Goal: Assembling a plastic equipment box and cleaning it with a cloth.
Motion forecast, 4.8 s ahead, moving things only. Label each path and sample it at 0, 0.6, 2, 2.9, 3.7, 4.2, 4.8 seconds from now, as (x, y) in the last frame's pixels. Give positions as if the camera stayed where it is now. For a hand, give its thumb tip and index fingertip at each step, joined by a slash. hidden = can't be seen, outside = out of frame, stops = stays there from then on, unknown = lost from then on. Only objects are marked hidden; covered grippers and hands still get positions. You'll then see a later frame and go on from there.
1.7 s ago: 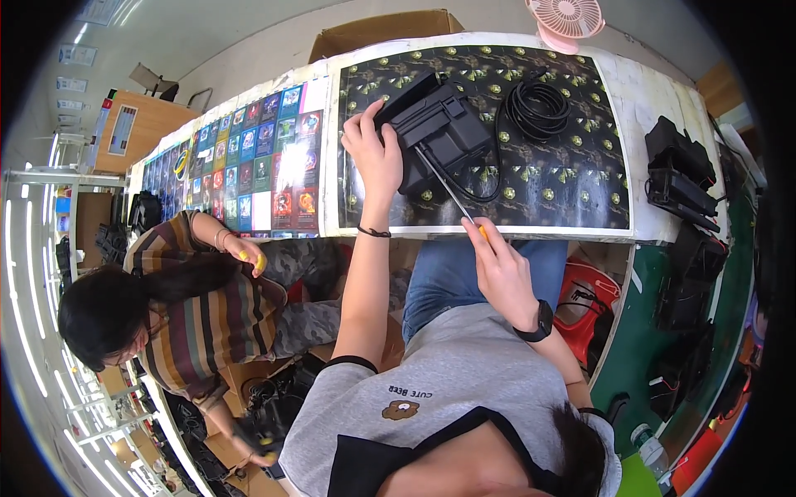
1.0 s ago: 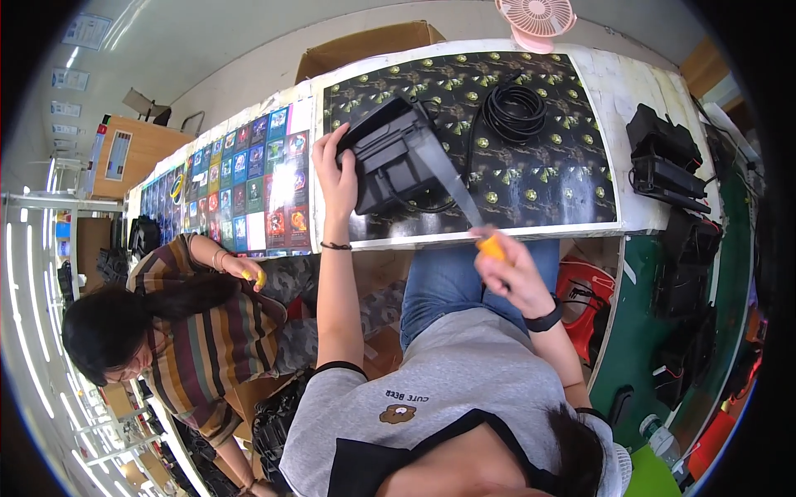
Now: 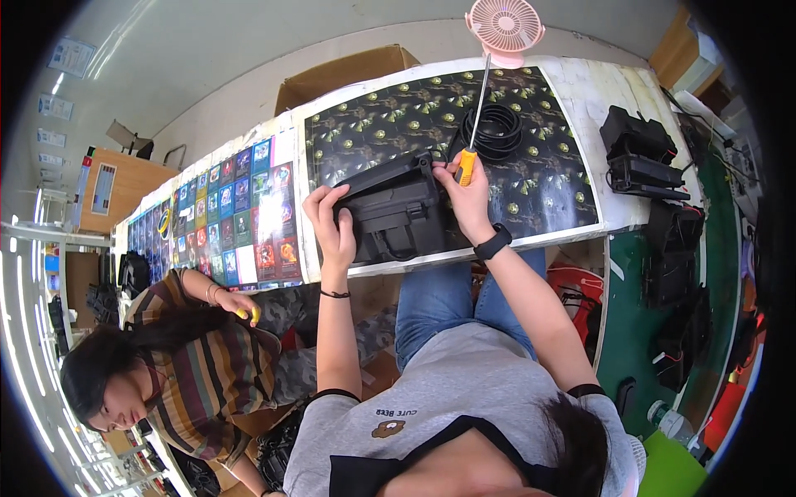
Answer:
yellow-handled screwdriver: (473, 142) (503, 151) (561, 183) (625, 161) (632, 197) (585, 199) (555, 197)
black plastic equipment box: (392, 211) (330, 199) (259, 194) (266, 203) stops
coiled black cable: (493, 130) (493, 130) (246, 179) (248, 189) stops
black plastic equipment box: (642, 155) (642, 155) (642, 155) (648, 157) (523, 169) (476, 190) (470, 206)
coiled black cable: hidden hidden hidden hidden (500, 166) (452, 200) (443, 219)
left hand: (344, 213)/(343, 188) (303, 220)/(299, 210) (253, 205)/(257, 196) (345, 226)/(336, 214) (433, 226)/(436, 218) (480, 241)/(491, 228) (461, 220)/(469, 186)
right hand: (434, 170)/(451, 163) (481, 173)/(483, 173) (540, 194)/(537, 193) (627, 181)/(637, 174) (589, 201)/(602, 209) (547, 208)/(552, 214) (509, 238)/(523, 209)

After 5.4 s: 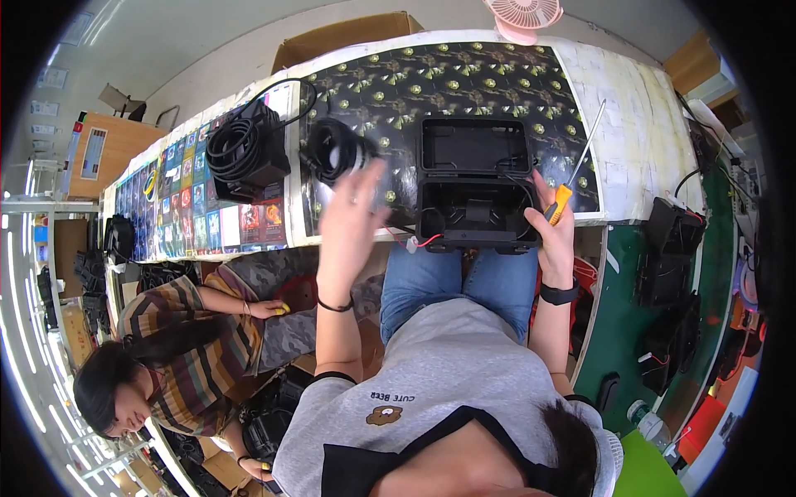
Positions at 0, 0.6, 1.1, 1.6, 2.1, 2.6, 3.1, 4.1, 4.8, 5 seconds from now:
yellow-handled screwdriver: (573, 176) (569, 177) (572, 193) (572, 197) (591, 156) (572, 121) (607, 181) (591, 136) (594, 180) (592, 177)
black plastic equipment box: (476, 183) (476, 186) (475, 193) (476, 191) (475, 198) (474, 188) (473, 178) (472, 166) (469, 167) (466, 165)
left hand: (379, 212)/(377, 167) (443, 256)/(457, 235) (383, 208)/(391, 183) (467, 227)/(469, 212) (481, 260)/(526, 248) (483, 252)/(506, 239) (488, 242)/(497, 195) (447, 202)/(423, 175) (438, 201)/(412, 169) (445, 201)/(430, 170)
right hand: (526, 213)/(540, 174) (526, 213)/(538, 193) (523, 226)/(546, 219) (523, 227)/(546, 223) (556, 170)/(555, 164) (532, 143)/(550, 154) (546, 175)/(564, 191) (541, 148)/(559, 166) (535, 176)/(552, 196) (536, 174)/(553, 192)

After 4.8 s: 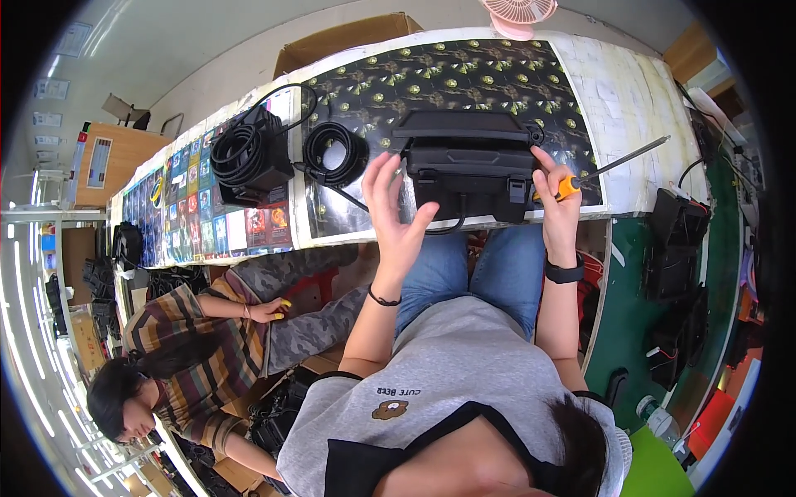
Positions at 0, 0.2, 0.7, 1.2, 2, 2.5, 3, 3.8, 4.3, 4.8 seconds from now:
yellow-handled screwdriver: (595, 173) (592, 170) (574, 172) (584, 184) (557, 137) (536, 97) (496, 67) (479, 74) (546, 117) (539, 205)
black plastic equipment box: (468, 164) (465, 162) (468, 161) (466, 159) (466, 162) (473, 149) (469, 140) (466, 140) (454, 128) (454, 130)
left hand: (439, 199)/(412, 168) (447, 199)/(430, 169) (451, 198)/(425, 159) (453, 201)/(430, 167) (441, 173)/(426, 151) (476, 132)/(462, 88) (464, 117)/(459, 84) (450, 107)/(451, 83) (448, 110)/(417, 77) (455, 146)/(420, 74)
right hand: (535, 171)/(553, 190) (536, 169)/(554, 187) (517, 184)/(539, 199) (518, 182)/(540, 196) (519, 159)/(538, 171) (518, 111)/(535, 122) (496, 86)/(510, 76) (493, 94)/(506, 85) (537, 140)/(543, 129) (549, 236)/(562, 212)

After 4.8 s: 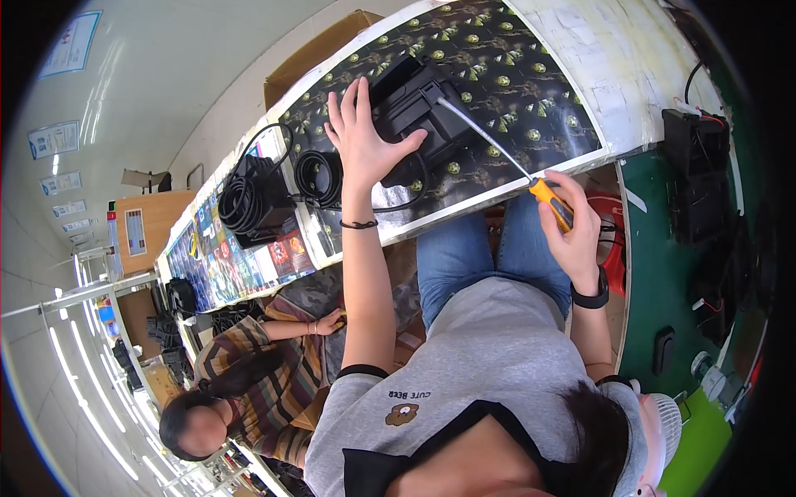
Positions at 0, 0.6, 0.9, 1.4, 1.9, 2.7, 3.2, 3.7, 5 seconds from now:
yellow-handled screwdriver: (522, 171) (515, 181) (490, 175) (476, 180) (472, 178) (456, 180) (441, 180) (665, 138) (692, 128)
black plastic equipment box: (417, 121) (416, 109) (410, 108) (410, 106) (396, 107) (396, 107) (384, 111) (362, 145) (344, 154)
coiled black cable: (320, 178) (320, 178) (320, 178) (320, 178) (320, 178) (320, 178) (320, 178) (320, 178) (358, 125)
left hand: (424, 136)/(362, 80) (423, 118)/(366, 78) (379, 103)/(347, 87) (369, 111)/(349, 96) (358, 117)/(337, 104) (357, 120)/(335, 103) (344, 123)/(332, 109) (340, 200)/(304, 192) (404, 163)/(376, 125)
right hand: (542, 202)/(549, 172) (545, 212)/(545, 194) (518, 205)/(516, 186) (497, 208)/(495, 183) (498, 209)/(490, 177) (477, 207)/(473, 180) (479, 192)/(455, 195) (654, 150)/(665, 147) (677, 123)/(694, 124)

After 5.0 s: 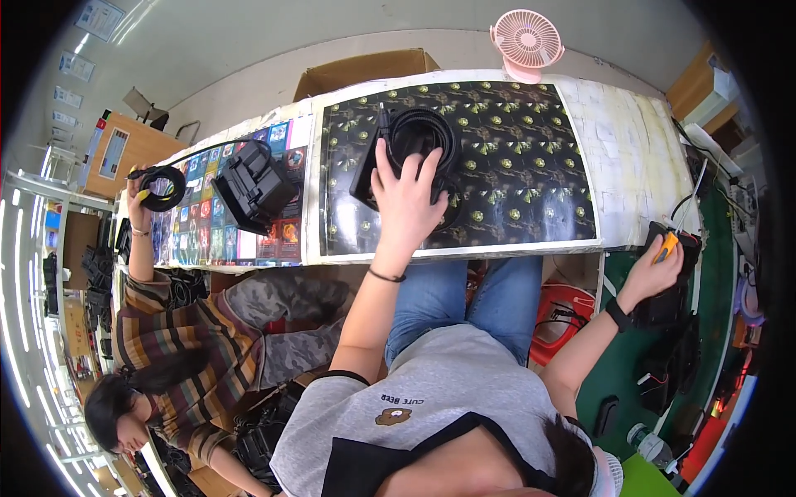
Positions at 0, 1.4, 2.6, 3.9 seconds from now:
yellow-handled screwdriver: (670, 239) (477, 148) (470, 144) (478, 145)
black plastic equipment box: (396, 164) (402, 203) (386, 206) (372, 197)
coiled black cable: (420, 145) (383, 239) (376, 252) (355, 235)
left hand: (441, 195)/(439, 152) (381, 260)/(381, 257) (377, 268)/(374, 266) (365, 256)/(368, 242)
right hand: (659, 233)/(672, 237) (435, 175)/(454, 176) (431, 178)/(455, 179) (418, 173)/(442, 176)

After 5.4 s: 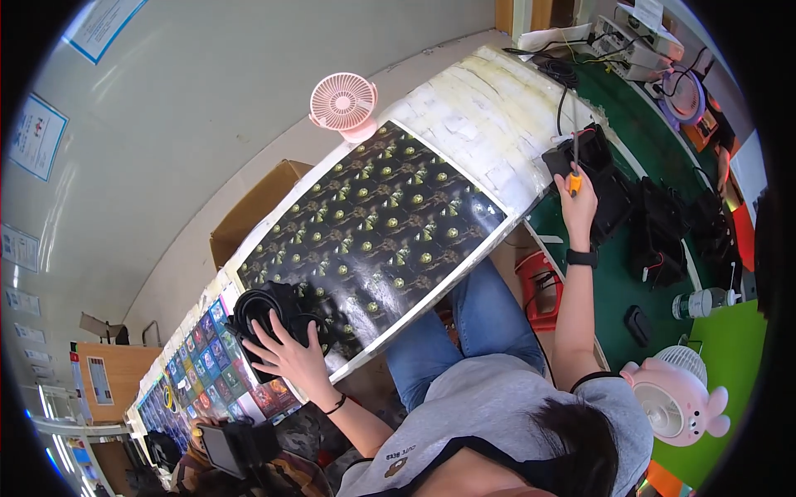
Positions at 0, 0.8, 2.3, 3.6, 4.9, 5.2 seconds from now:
yellow-handled screwdriver: (576, 162) (371, 295) (472, 203) (469, 189) (467, 188) (488, 186)
black plastic equipment box: (591, 180) (392, 224) (395, 277) (401, 252) stops
left hand: (305, 326)/(268, 315) (291, 325)/(265, 319) (403, 343)/(407, 328) (438, 318)/(435, 296) (446, 304)/(438, 262) (446, 304)/(436, 269)
right hand: (556, 176)/(567, 182) (389, 293)/(387, 279) (448, 253)/(448, 225) (448, 230)/(466, 224) (448, 235)/(462, 222) (449, 233)/(469, 221)

